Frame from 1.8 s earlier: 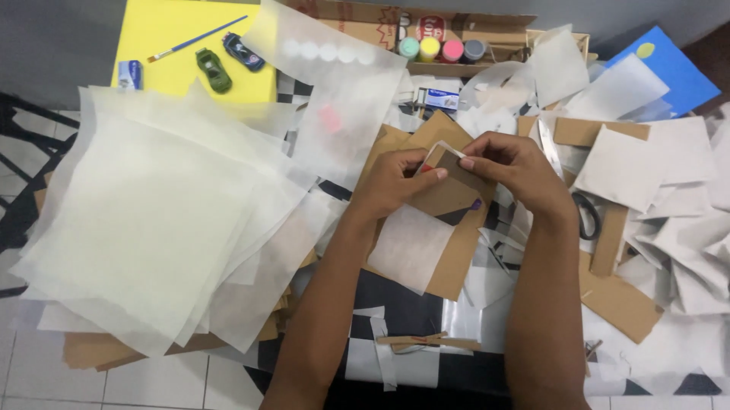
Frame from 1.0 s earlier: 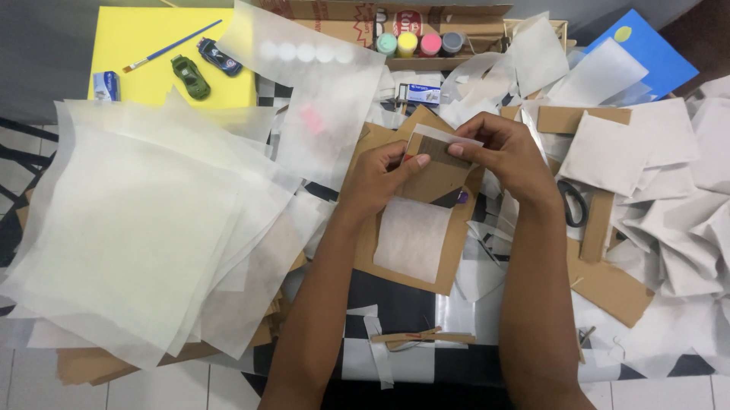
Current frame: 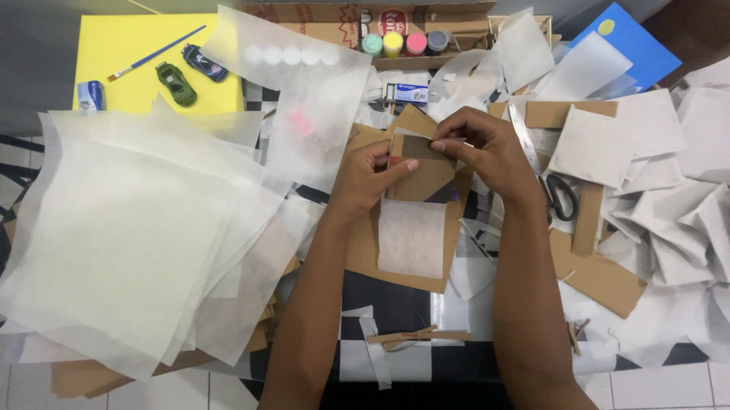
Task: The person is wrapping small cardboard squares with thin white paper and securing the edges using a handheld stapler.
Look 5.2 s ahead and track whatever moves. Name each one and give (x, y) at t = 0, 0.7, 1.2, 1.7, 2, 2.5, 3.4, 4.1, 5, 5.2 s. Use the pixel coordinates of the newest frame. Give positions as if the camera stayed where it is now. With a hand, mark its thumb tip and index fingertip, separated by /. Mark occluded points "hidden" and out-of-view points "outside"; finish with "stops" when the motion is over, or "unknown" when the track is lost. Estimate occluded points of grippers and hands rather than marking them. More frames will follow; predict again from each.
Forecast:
small brown cardboard square: (422, 169) (422, 172) (424, 176) (439, 97) (413, 126) (411, 126) (424, 124) (423, 123) (394, 106) (403, 109)
thin white paper strip: (412, 237) (405, 235) (400, 235) (424, 97) (412, 109) (410, 114) (421, 107) (421, 107) (389, 86) (400, 87)
small purple stapler: (452, 196) (452, 196) (452, 196) (452, 196) (452, 196) (452, 196) (452, 196) (452, 196) (413, 158) (418, 156)
left hand: (414, 165)/(404, 169) (424, 164)/(406, 174) (429, 168)/(408, 178) (386, 138)/(392, 147) (389, 141)/(407, 157) (403, 145)/(403, 154) (414, 144)/(408, 160) (409, 143)/(403, 159) (382, 129)/(384, 133) (392, 134)/(390, 143)
right hand: (434, 146)/(434, 136) (438, 152)/(439, 136) (443, 162)/(440, 151) (473, 101)/(472, 112) (413, 145)/(417, 152) (410, 152)/(421, 143) (429, 148)/(446, 126) (428, 149)/(441, 134) (403, 177)/(411, 148) (411, 164)/(421, 142)

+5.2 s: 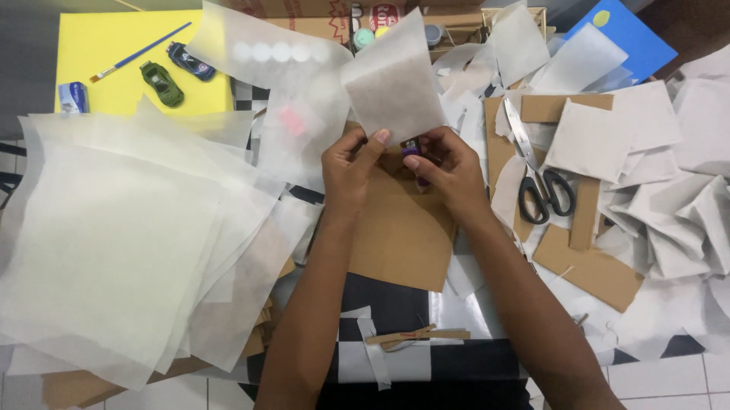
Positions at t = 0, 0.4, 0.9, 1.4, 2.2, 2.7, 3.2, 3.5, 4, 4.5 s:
small brown cardboard square: (397, 107) (406, 110) (409, 110) (412, 110) (405, 107) (420, 143) (412, 157) (418, 163) (421, 142) (423, 142)
thin white paper strip: (394, 84) (400, 82) (402, 81) (404, 77) (398, 81) (417, 112) (405, 125) (414, 132) (420, 95) (437, 87)
small purple stapler: (413, 156) (420, 160) (422, 160) (424, 157) (458, 141) (481, 140) (471, 145) (475, 144) (481, 147) (480, 149)
left hand: (386, 133)/(384, 142) (396, 136)/(395, 137) (397, 131)/(399, 136) (400, 135)/(402, 136) (392, 136)/(391, 155) (409, 142)/(400, 131) (384, 135)/(384, 138) (395, 143)/(393, 144) (400, 144)/(396, 150) (411, 148)/(390, 124)
right hand: (406, 163)/(416, 141) (412, 161)/(420, 143) (415, 157)/(422, 144) (419, 152)/(423, 146) (449, 138)/(440, 122) (441, 138)/(452, 135) (435, 143)/(443, 145) (441, 142)/(447, 141) (451, 137)/(456, 127) (449, 138)/(456, 130)

